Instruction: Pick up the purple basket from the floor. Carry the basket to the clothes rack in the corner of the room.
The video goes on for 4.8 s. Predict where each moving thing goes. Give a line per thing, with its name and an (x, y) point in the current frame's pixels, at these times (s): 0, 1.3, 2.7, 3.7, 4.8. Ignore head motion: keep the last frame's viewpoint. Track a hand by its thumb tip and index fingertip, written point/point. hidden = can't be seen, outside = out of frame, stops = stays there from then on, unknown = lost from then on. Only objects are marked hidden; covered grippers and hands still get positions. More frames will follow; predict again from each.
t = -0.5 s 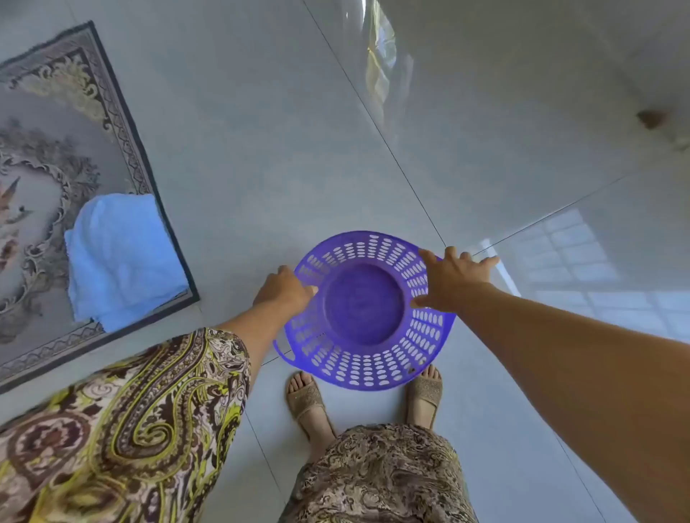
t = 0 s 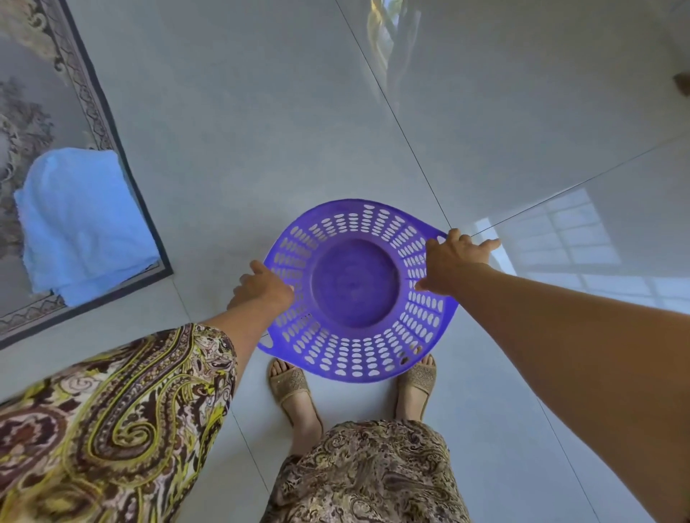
purple plastic laundry basket: (357, 289) outside hidden hidden hidden
left hand: (286, 287)/(254, 270) outside unknown
right hand: (415, 286)/(434, 250) outside unknown

